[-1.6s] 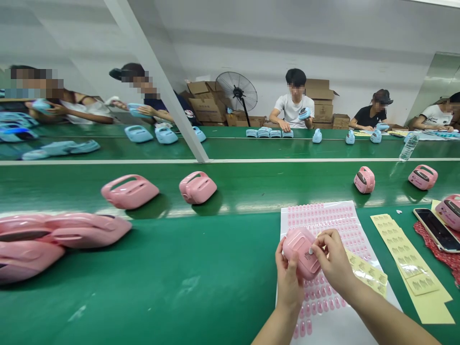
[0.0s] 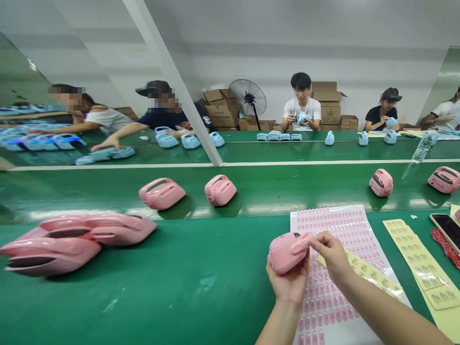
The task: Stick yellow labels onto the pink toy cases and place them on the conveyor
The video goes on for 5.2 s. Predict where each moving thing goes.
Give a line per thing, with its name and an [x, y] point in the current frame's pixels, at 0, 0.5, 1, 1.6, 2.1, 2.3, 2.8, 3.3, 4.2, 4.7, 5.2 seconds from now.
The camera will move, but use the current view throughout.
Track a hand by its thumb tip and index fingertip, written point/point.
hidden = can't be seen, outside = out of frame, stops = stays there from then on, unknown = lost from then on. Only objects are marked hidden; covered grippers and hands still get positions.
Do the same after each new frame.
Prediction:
pink toy case with handle: [289, 252] [288, 253] [289, 254] [291, 252] [299, 246] [315, 252] [327, 259] [329, 262] [317, 259] [351, 228] [378, 229]
left hand: [277, 251]/[287, 236] [276, 254]/[290, 237] [279, 254]/[290, 238] [278, 251]/[288, 238] [295, 251]/[288, 230] [323, 273]/[301, 234] [328, 287]/[316, 246] [328, 286]/[317, 247] [295, 272]/[292, 248] unknown
right hand: [310, 237]/[311, 243] [303, 243]/[302, 252] [306, 250]/[304, 250] [310, 252]/[310, 238] [327, 208]/[325, 209] [324, 216]/[325, 219] [324, 250]/[329, 250] [329, 252]/[326, 254] [327, 238]/[322, 236] [350, 230]/[351, 215] [368, 245]/[370, 219]

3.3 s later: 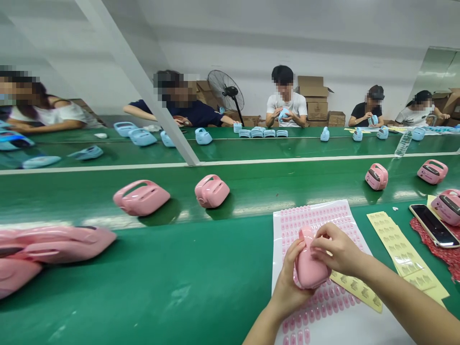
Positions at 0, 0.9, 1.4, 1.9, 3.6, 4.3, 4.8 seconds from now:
pink toy case with handle: [312, 262] [305, 259] [345, 226] [372, 223] [319, 186] stops
pink toy case with handle: [212, 192] [212, 192] hidden hidden [262, 187] [298, 268] [276, 265]
left hand: [313, 285]/[301, 247] [280, 274]/[277, 249] unknown
right hand: [313, 251]/[311, 253] [312, 237]/[307, 235] [335, 227]/[337, 212] [351, 241]/[354, 215] [346, 240]/[341, 236] unknown

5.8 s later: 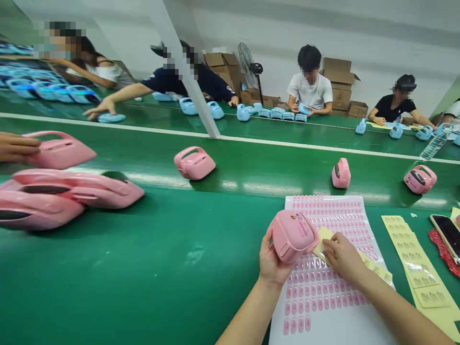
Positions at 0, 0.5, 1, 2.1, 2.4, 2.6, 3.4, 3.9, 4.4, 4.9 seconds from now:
pink toy case with handle: [294, 236] [292, 234] [303, 240] [299, 239] [289, 236] [291, 238] [279, 235] stops
yellow label sheet: [352, 257] [348, 264] [353, 280] [353, 280] [352, 276] [357, 284] stops
left hand: [275, 227]/[285, 213] [273, 225]/[281, 213] [292, 231]/[288, 221] [289, 227]/[284, 221] [276, 226]/[280, 214] [284, 231]/[283, 215] [261, 232]/[275, 217] [259, 234]/[278, 220] [260, 234]/[280, 220] [264, 235]/[284, 222]
right hand: [327, 251]/[322, 248] [327, 247]/[328, 250] [328, 235]/[330, 234] [328, 224]/[328, 227] [341, 241]/[339, 244] [337, 233]/[333, 228] [309, 214]/[308, 218] [289, 231]/[291, 237] [291, 230]/[290, 237] [289, 241]/[289, 233]

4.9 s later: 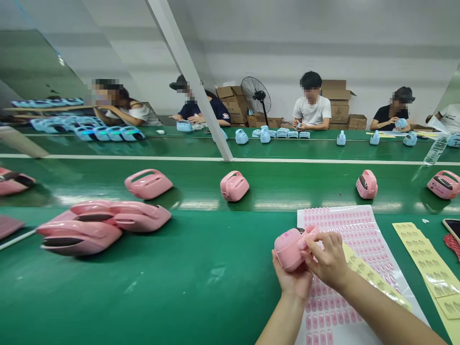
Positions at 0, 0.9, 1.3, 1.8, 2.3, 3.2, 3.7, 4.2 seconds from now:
pink toy case with handle: [293, 249] [358, 244] hidden hidden hidden [350, 178] [366, 180] [366, 180]
yellow label sheet: [372, 281] [372, 281] [372, 281] [372, 281] [372, 281] [364, 279] [364, 272] [365, 269]
left hand: [280, 247]/[298, 234] [333, 270]/[306, 231] [338, 282]/[321, 239] [335, 286]/[323, 240] [339, 298]/[330, 252] [340, 289]/[346, 272] [342, 297]/[350, 277] [347, 298]/[352, 274]
right hand: [306, 250]/[304, 243] [327, 215]/[327, 218] [333, 245]/[334, 248] [337, 246]/[337, 253] [331, 249]/[330, 227] [339, 175]/[341, 176] [348, 222]/[345, 216] [355, 246]/[351, 248]

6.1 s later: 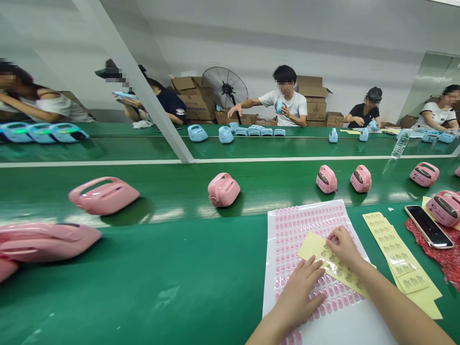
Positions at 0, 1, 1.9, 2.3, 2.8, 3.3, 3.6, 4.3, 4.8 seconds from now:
pink toy case with handle: [224, 190] [224, 190] [301, 223] [303, 261] [288, 261] [287, 261] [285, 260] [285, 261] [267, 254]
yellow label sheet: [336, 265] [332, 273] [332, 273] [332, 273] [332, 273] [332, 273] [332, 273] [332, 273] [329, 263]
left hand: [322, 300]/[330, 271] [223, 189]/[222, 189] [304, 257]/[313, 250] [282, 245]/[303, 233] [276, 252]/[282, 238] [277, 255]/[273, 247] [276, 255]/[272, 248] [276, 256]/[272, 250] [250, 251]/[261, 236]
right hand: [328, 240]/[327, 242] [327, 245]/[326, 233] [316, 228]/[318, 208] [314, 230]/[318, 207] [312, 231]/[315, 233] [300, 248]/[304, 254] [297, 249]/[301, 256] [304, 255]/[303, 258] [321, 249]/[319, 253]

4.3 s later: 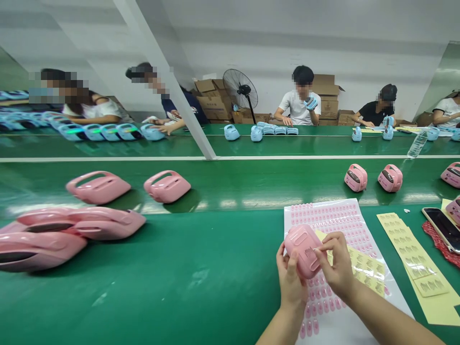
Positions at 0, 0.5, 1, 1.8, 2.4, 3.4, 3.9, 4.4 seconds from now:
pink toy case with handle: [304, 251] [288, 244] [290, 241] [279, 242] [280, 243] [307, 242] [320, 252] [321, 252]
yellow label sheet: [357, 266] [343, 258] [352, 267] stops
left hand: [292, 247]/[288, 242] [269, 241]/[277, 228] [270, 241]/[284, 226] [263, 244]/[278, 226] [265, 245]/[279, 228] [315, 265]/[292, 227] [319, 275]/[312, 237] [321, 274]/[312, 238]
right hand: [319, 248]/[319, 251] [334, 244]/[331, 248] [312, 205]/[309, 203] [291, 234]/[292, 240] [293, 236]/[292, 242] [310, 203]/[311, 208] [318, 242]/[325, 246] [321, 243]/[325, 247]

